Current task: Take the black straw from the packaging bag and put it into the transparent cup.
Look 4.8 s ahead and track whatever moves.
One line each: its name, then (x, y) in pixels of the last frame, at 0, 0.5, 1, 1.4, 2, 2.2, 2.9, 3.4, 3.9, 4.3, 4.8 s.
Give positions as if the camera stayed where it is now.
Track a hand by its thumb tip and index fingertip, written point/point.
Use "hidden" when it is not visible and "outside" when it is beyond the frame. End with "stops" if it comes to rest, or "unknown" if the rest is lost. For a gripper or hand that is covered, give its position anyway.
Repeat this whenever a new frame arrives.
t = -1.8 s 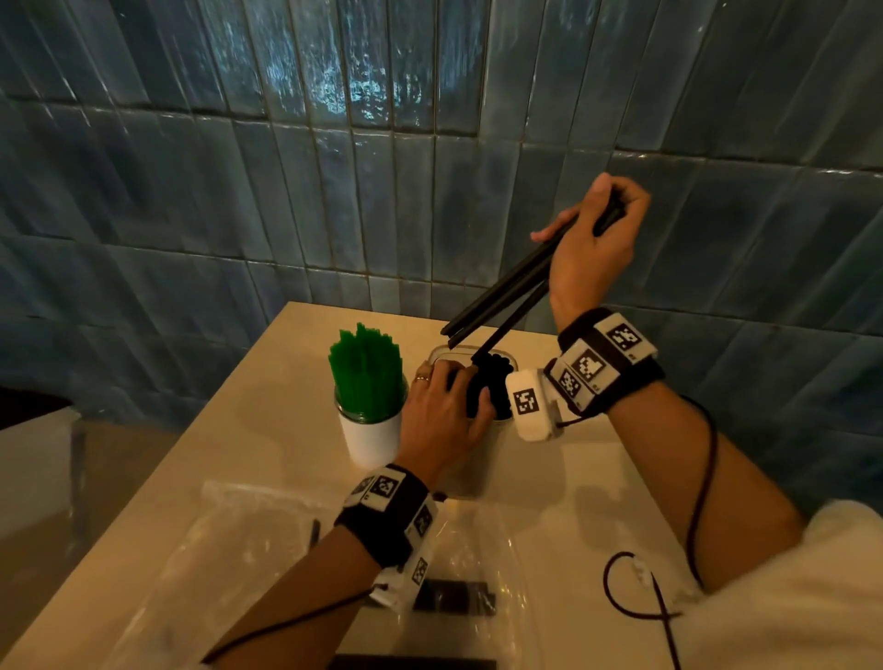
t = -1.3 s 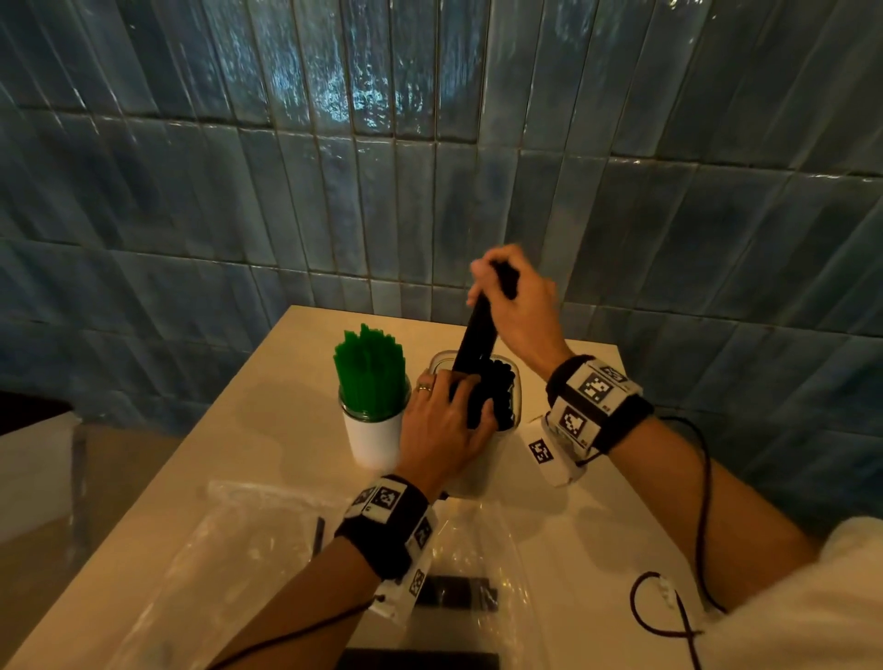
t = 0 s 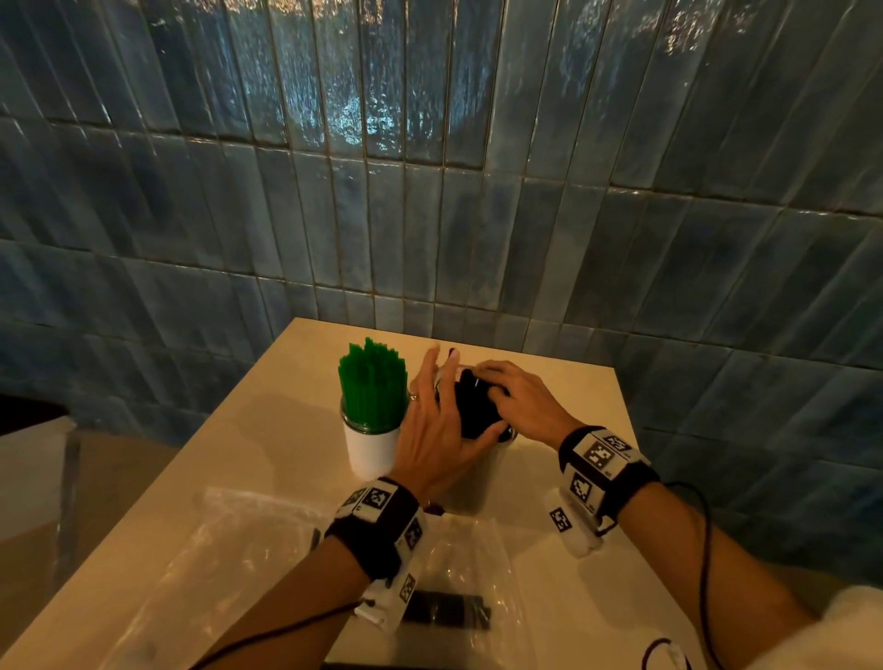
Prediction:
bunch of black straws: (439, 608) (439, 608) (439, 608) (439, 608) (403, 633) (404, 635) (460, 615) (611, 575) (538, 613) (579, 514) (686, 384)
clear plastic packaging bag: (428, 594) (428, 594) (414, 649) (406, 653) (408, 654) (410, 653) (416, 654) (418, 654) (436, 629) stops
left hand: (506, 416)/(459, 355) (496, 411)/(461, 357) outside/(439, 658) outside/(429, 657) outside/(426, 642) outside outside/(431, 666) outside/(455, 613) (472, 567)/(468, 560) (553, 590)/(548, 559) (508, 395)/(473, 341)
right hand: (488, 385)/(471, 365) (549, 457)/(546, 438) (517, 638)/(505, 624) (459, 631)/(457, 593) outside/(444, 597) outside/(441, 611) (510, 619)/(511, 621) (659, 593)/(655, 590) (462, 555)/(471, 517) (552, 454)/(568, 432) (787, 298)/(796, 299)

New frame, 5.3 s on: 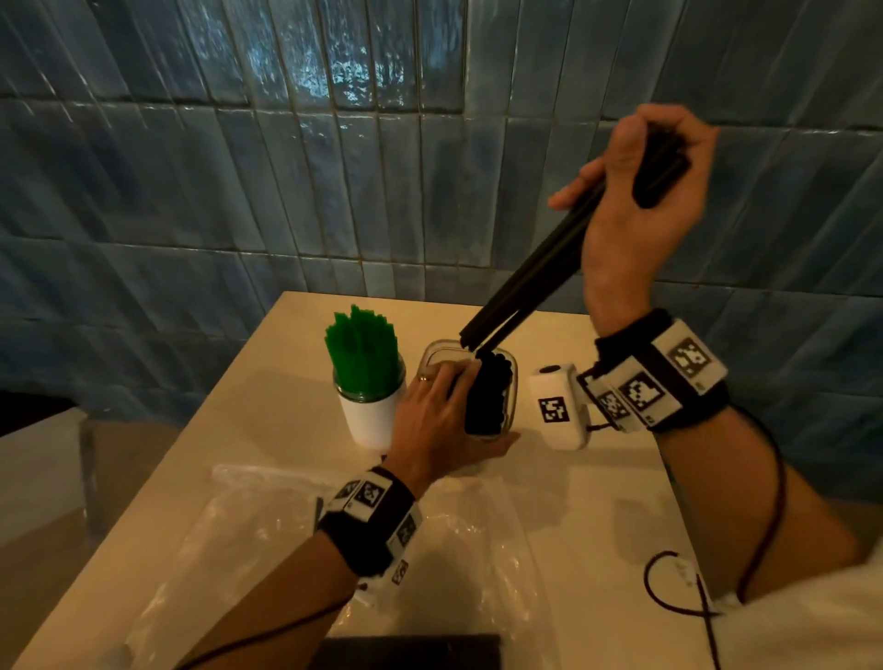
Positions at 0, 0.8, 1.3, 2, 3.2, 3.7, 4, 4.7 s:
bunch of black straws: (568, 246) (447, 339) (449, 340) (446, 339) (444, 334) hidden hidden hidden
clear plastic packaging bag: (435, 580) (435, 580) (435, 580) (435, 580) (435, 580) (435, 580) (435, 580) (423, 620)
left hand: (515, 433)/(475, 368) (514, 444)/(476, 377) (517, 437)/(471, 373) (518, 426)/(474, 364) (506, 400)/(470, 343) (506, 392)/(471, 324) (471, 481)/(453, 414) outside
right hand: (622, 125)/(638, 119) (421, 332)/(415, 307) (448, 335)/(445, 309) (457, 343)/(435, 296) (475, 357)/(459, 322) (479, 362)/(473, 316) (556, 445)/(548, 424) (475, 652)/(474, 594)

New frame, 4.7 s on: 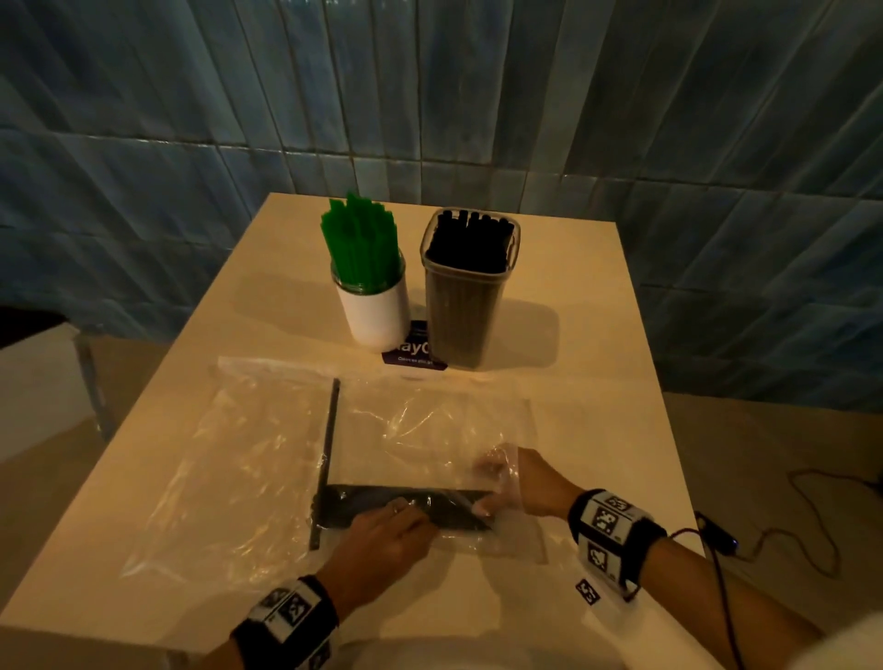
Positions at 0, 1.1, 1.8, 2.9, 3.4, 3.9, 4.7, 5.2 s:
bunch of black straws: (407, 507) (410, 517) (426, 501) hidden hidden (475, 461) (484, 470) (487, 445)
clear plastic packaging bag: (430, 470) (438, 488) (450, 494) (467, 486) (469, 494) (457, 495) (484, 496) (494, 506)
left hand: (427, 565)/(439, 543) (333, 423)/(338, 427) (360, 477)/(352, 481) (377, 500)/(379, 499) (377, 495)/(378, 497) (353, 503)/(349, 498) (391, 525)/(388, 522) (444, 528)/(448, 527)
right hand: (473, 507)/(472, 466) (463, 505)/(441, 459) (478, 501)/(473, 487) unknown

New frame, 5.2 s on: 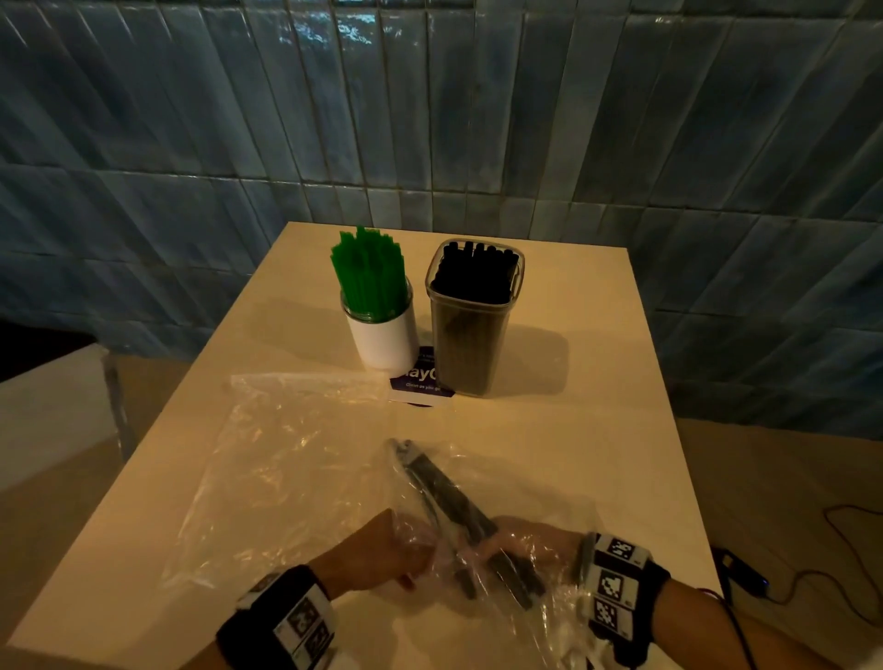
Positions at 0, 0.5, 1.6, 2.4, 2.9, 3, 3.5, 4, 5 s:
bunch of black straws: (482, 482) (487, 460) (614, 406) (470, 453) (502, 398) (512, 383) (609, 316) (693, 216) (504, 199)
clear plastic packaging bag: (490, 546) (468, 533) (439, 511) (453, 447) stops
left hand: (445, 563)/(450, 562) (377, 560)/(372, 543) (460, 558)/(410, 456) (496, 466)/(495, 451) (534, 422)/(533, 381) (542, 411)/(542, 369) (518, 273)/(509, 253) (516, 322)/(494, 243) (513, 364)/(490, 297)

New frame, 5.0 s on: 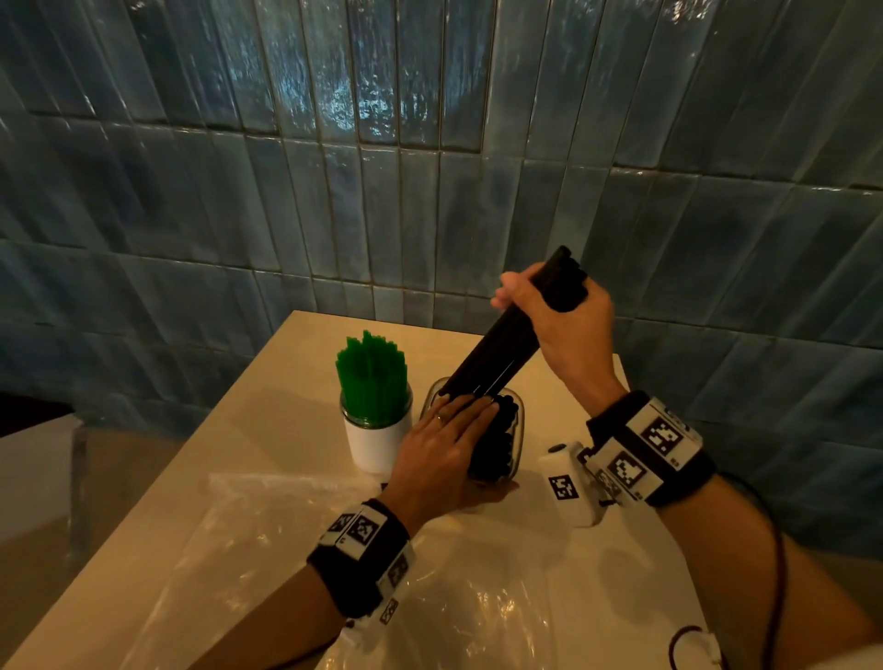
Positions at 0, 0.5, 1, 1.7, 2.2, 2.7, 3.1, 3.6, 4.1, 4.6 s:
bunch of black straws: (510, 336) (499, 330) (466, 351) (474, 356) (466, 339) (462, 335) (463, 326) (452, 341) (450, 328) hidden
left hand: (515, 489)/(491, 413) (514, 495)/(494, 410) (514, 484)/(489, 407) (515, 481)/(485, 409) (523, 450)/(489, 387) (517, 432)/(456, 361) (512, 429)/(433, 352) stops
right hand: (508, 278)/(515, 279) (487, 281)/(484, 282) (418, 343)/(438, 334) (454, 368)/(456, 340) (496, 342)/(487, 303) (493, 373)/(475, 348) (493, 352)/(483, 309) (465, 364)/(451, 315) (478, 316)/(462, 254) (454, 371)/(432, 342)

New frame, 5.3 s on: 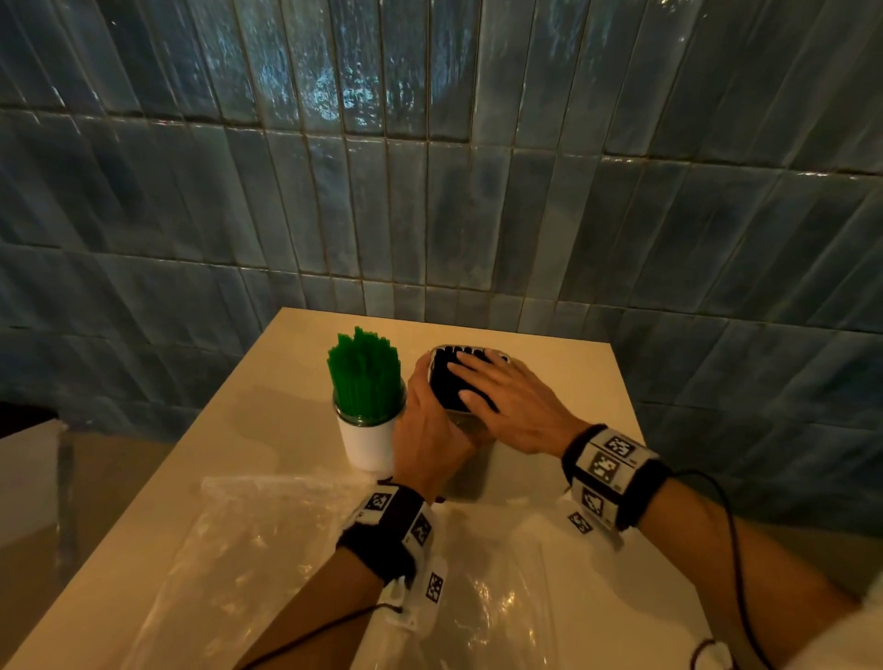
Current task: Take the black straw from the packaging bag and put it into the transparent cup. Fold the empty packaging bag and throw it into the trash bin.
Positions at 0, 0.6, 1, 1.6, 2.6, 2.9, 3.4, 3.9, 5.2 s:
clear plastic packaging bag: (453, 597) (453, 597) (453, 597) (453, 597) (453, 597) (453, 597) (395, 646) (353, 636) outside
left hand: (489, 416)/(430, 352) (501, 420)/(421, 359) (497, 420)/(413, 359) (367, 413)/(316, 354) (388, 420)/(360, 374) (380, 431)/(329, 369) (339, 495)/(331, 506) (262, 476)/(284, 497) (410, 488)/(401, 460)
right hand: (460, 391)/(449, 360) (461, 385)/(476, 346) (473, 384)/(481, 346) (284, 383)/(370, 308) (335, 373)/(336, 332) (394, 363)/(409, 320) (513, 539)/(514, 552) (510, 525)/(494, 532) (569, 412)/(552, 408)

